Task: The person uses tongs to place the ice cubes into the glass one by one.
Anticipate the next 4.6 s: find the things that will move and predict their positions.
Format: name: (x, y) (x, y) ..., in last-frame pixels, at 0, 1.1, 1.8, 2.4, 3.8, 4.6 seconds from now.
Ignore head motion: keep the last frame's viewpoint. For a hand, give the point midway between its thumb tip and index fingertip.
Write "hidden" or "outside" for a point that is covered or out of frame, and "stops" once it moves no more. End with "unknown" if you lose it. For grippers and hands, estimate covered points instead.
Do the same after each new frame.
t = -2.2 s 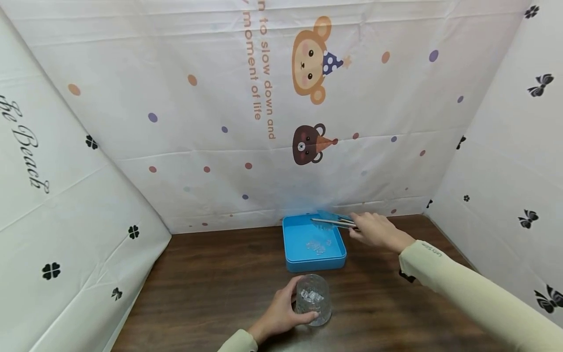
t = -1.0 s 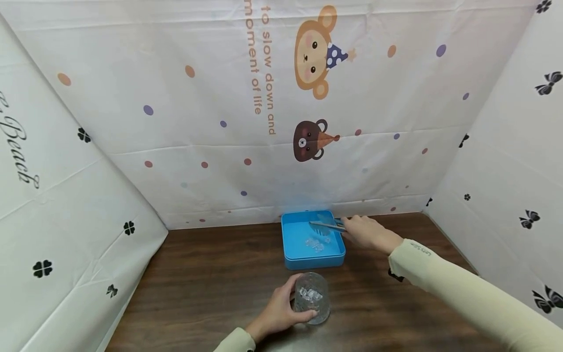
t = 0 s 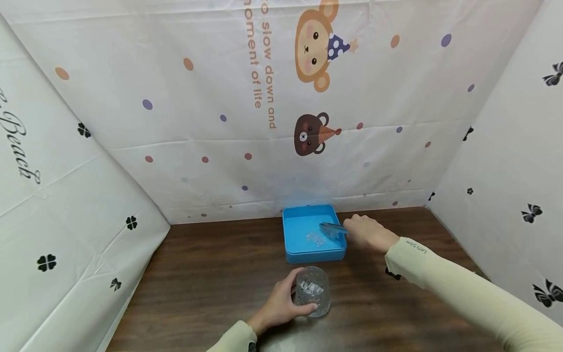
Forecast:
metal tongs: (337, 229) (336, 217) (336, 216) (335, 217) (342, 262) (340, 254)
clear ice cube: hidden (319, 217) (318, 217) (315, 219) (312, 272) hidden
right hand: (350, 237) (352, 227) (353, 222) (353, 225) (363, 269) (356, 258)

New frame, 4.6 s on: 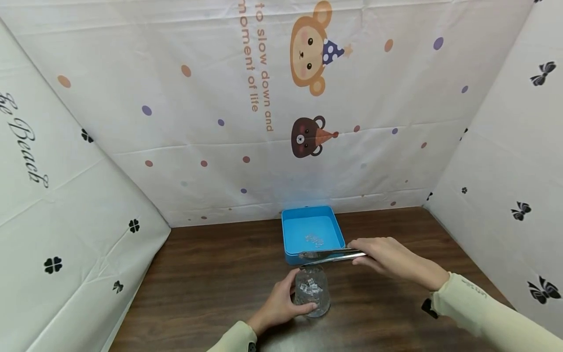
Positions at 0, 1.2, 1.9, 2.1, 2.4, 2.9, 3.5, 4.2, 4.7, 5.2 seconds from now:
metal tongs: (337, 255) (334, 230) (329, 217) (330, 217) (330, 219) (328, 223) (327, 222) (329, 224) (329, 220) (333, 211)
right hand: (352, 259) (348, 232) (343, 221) (343, 220) (342, 222) (341, 224) (340, 222) (343, 227) (344, 223) (348, 217)

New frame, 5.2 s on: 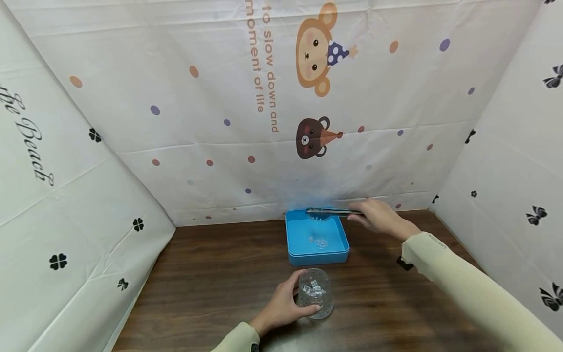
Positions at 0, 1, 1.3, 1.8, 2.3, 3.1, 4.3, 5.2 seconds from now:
metal tongs: (337, 212) (340, 223) (339, 228) (331, 233) (328, 234) (330, 236) (330, 225) (338, 229)
right hand: (352, 219) (357, 229) (354, 233) (344, 236) (341, 236) (344, 238) (346, 231) (354, 235)

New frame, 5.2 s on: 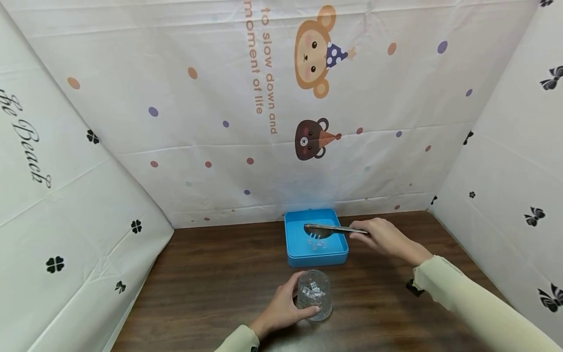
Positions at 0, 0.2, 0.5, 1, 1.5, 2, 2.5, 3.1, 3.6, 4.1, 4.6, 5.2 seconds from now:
metal tongs: (337, 230) (338, 237) (341, 256) (339, 268) (339, 263) (339, 246) (334, 228) (330, 218) (328, 221) (327, 227) stops
clear ice cube: (314, 235) (312, 242) (314, 265) (312, 279) hidden hidden hidden hidden hidden hidden hidden hidden
right hand: (353, 237) (355, 245) (359, 265) (357, 275) (356, 268) (355, 251) (349, 231) (342, 218) (340, 220) (338, 226) stops

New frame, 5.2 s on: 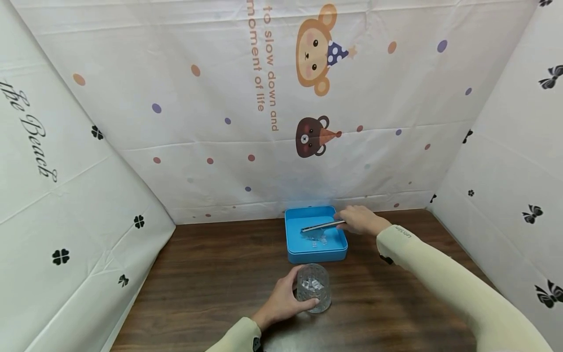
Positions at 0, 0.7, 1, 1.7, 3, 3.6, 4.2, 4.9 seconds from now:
metal tongs: (326, 225) (328, 219) (332, 217) (338, 220) (345, 254) (345, 252) (340, 233) (337, 221)
clear ice cube: (310, 236) (308, 226) (311, 223) (316, 226) (316, 265) hidden hidden hidden
right hand: (338, 226) (342, 225) (349, 227) (353, 228) (368, 264) (362, 258) (356, 239) (351, 225)

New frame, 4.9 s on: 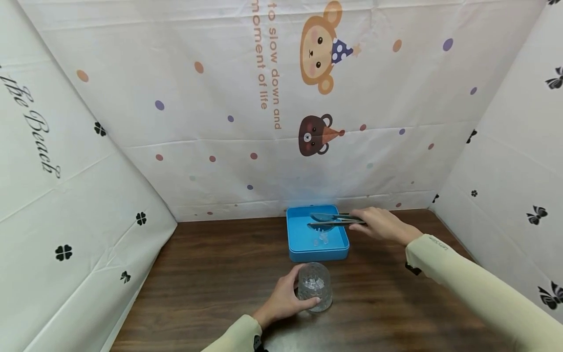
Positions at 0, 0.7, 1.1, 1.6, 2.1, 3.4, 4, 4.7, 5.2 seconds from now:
metal tongs: (339, 220) (335, 231) (334, 234) (334, 233) (334, 232) (342, 220) (344, 241) (346, 252) (346, 252)
clear ice cube: hidden hidden hidden (315, 243) (315, 240) (320, 225) (316, 246) (314, 272) hidden
right hand: (353, 225) (346, 233) (345, 236) (347, 236) (348, 236) (358, 227) (363, 250) (364, 260) (363, 257)

